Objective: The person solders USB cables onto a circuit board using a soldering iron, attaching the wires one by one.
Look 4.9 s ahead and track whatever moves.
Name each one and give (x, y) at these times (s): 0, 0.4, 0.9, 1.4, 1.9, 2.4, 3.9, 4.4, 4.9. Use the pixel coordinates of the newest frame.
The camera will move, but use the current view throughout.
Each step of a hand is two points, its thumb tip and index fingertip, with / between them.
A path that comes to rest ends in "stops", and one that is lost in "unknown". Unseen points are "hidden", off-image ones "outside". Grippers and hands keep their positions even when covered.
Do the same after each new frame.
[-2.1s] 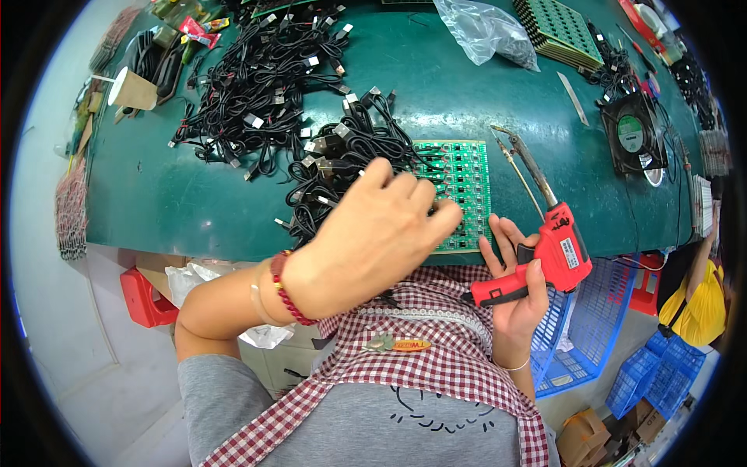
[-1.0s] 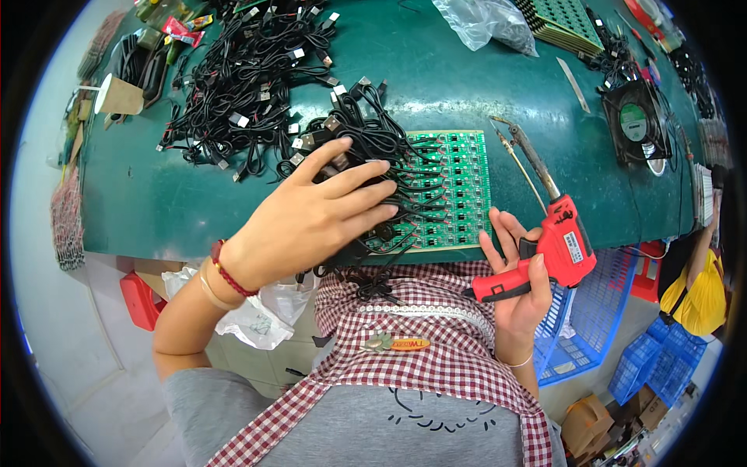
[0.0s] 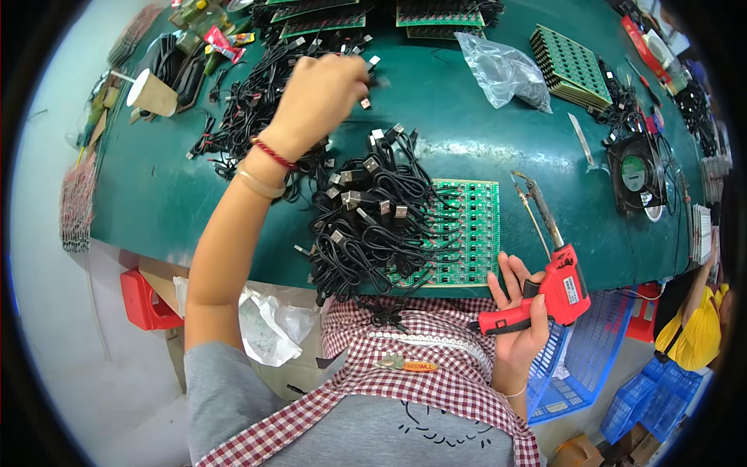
red soldering gun: (564, 286) (571, 287) (579, 299) (585, 301) (582, 298) (575, 291) (530, 278) (540, 352) (531, 355)
coiled black USB cable: (369, 79) (344, 163) (379, 160) (411, 159) (413, 162) (402, 248) (414, 268) hidden hidden
left hand: (353, 88)/(354, 79) (369, 174)/(356, 110) (399, 170)/(435, 158) (408, 160)/(421, 142) (416, 151)/(410, 142) (425, 244)/(429, 238) (454, 277)/(456, 273) (445, 266)/(446, 265) (447, 267)/(447, 267)
right hand: (541, 295)/(536, 276) (548, 298)/(542, 275) (557, 308)/(549, 285) (563, 310)/(556, 286) (561, 309)/(554, 285) (531, 304)/(545, 273) (494, 296)/(501, 285) (508, 369)/(511, 356) (500, 371)/(503, 363)

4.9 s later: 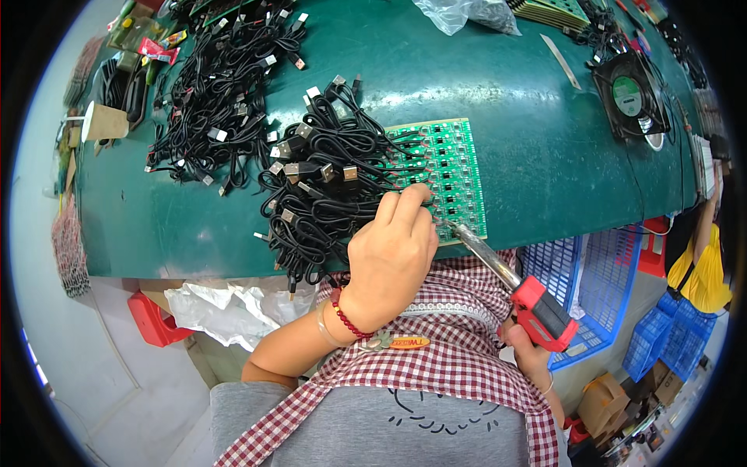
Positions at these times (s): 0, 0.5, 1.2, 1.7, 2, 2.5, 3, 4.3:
red soldering gun: (538, 309) (550, 312) (538, 316) (548, 317) (557, 315) (585, 291) (599, 284) (576, 247)
coiled black USB cable: hidden hidden hidden hidden (409, 234) (374, 238) (354, 229) hidden
left hand: (424, 225)/(423, 226) (423, 224)/(422, 225) (425, 228)/(424, 226) (424, 228)/(424, 224) (416, 252)/(416, 240) (412, 279)/(426, 260) (276, 80)/(280, 58) (292, 199)/(319, 183)
right hand: (506, 330)/(509, 321) (516, 332)/(514, 323) (503, 337)/(506, 330) (516, 335)/(512, 322) (526, 332)/(525, 307) (559, 306)/(555, 280) (576, 296)/(571, 272) (536, 266)/(546, 236)

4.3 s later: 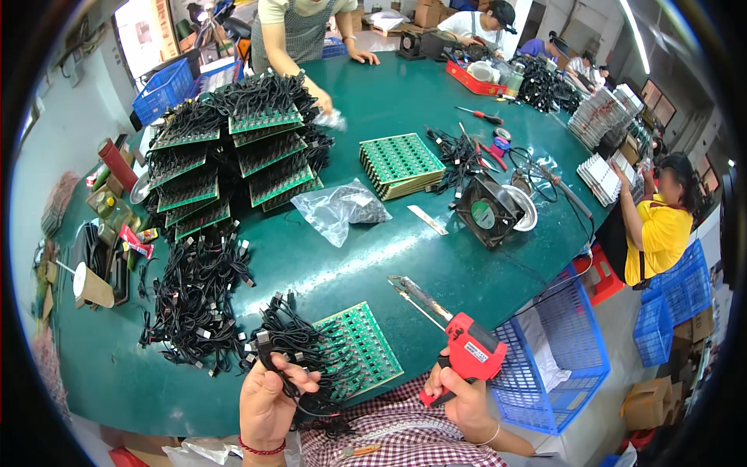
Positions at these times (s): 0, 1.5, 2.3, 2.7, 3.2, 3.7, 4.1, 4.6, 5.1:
red soldering gun: (470, 347) (424, 355) (392, 360) (427, 337) (403, 344) (417, 349) (413, 351) (489, 367) (481, 394)
coiled black USB cable: (284, 376) (302, 385) (328, 435) (368, 388) (353, 396) (365, 397) (368, 395) (317, 421) (315, 422)
left hand: (269, 373)/(282, 363) (314, 394)/(303, 377) (346, 436)/(319, 423) (372, 387)/(368, 381) (360, 390)/(358, 394) (372, 390)/(368, 390) (378, 388)/(370, 388) (366, 377)/(362, 378) (363, 377)/(359, 378)
right hand: (443, 373)/(445, 351) (388, 391)/(388, 366) (361, 400)/(364, 393) (389, 379)/(398, 350) (377, 379)/(377, 370) (386, 382)/(387, 376) (387, 388)/(387, 380) (466, 393)/(463, 376) (461, 420)/(463, 409)

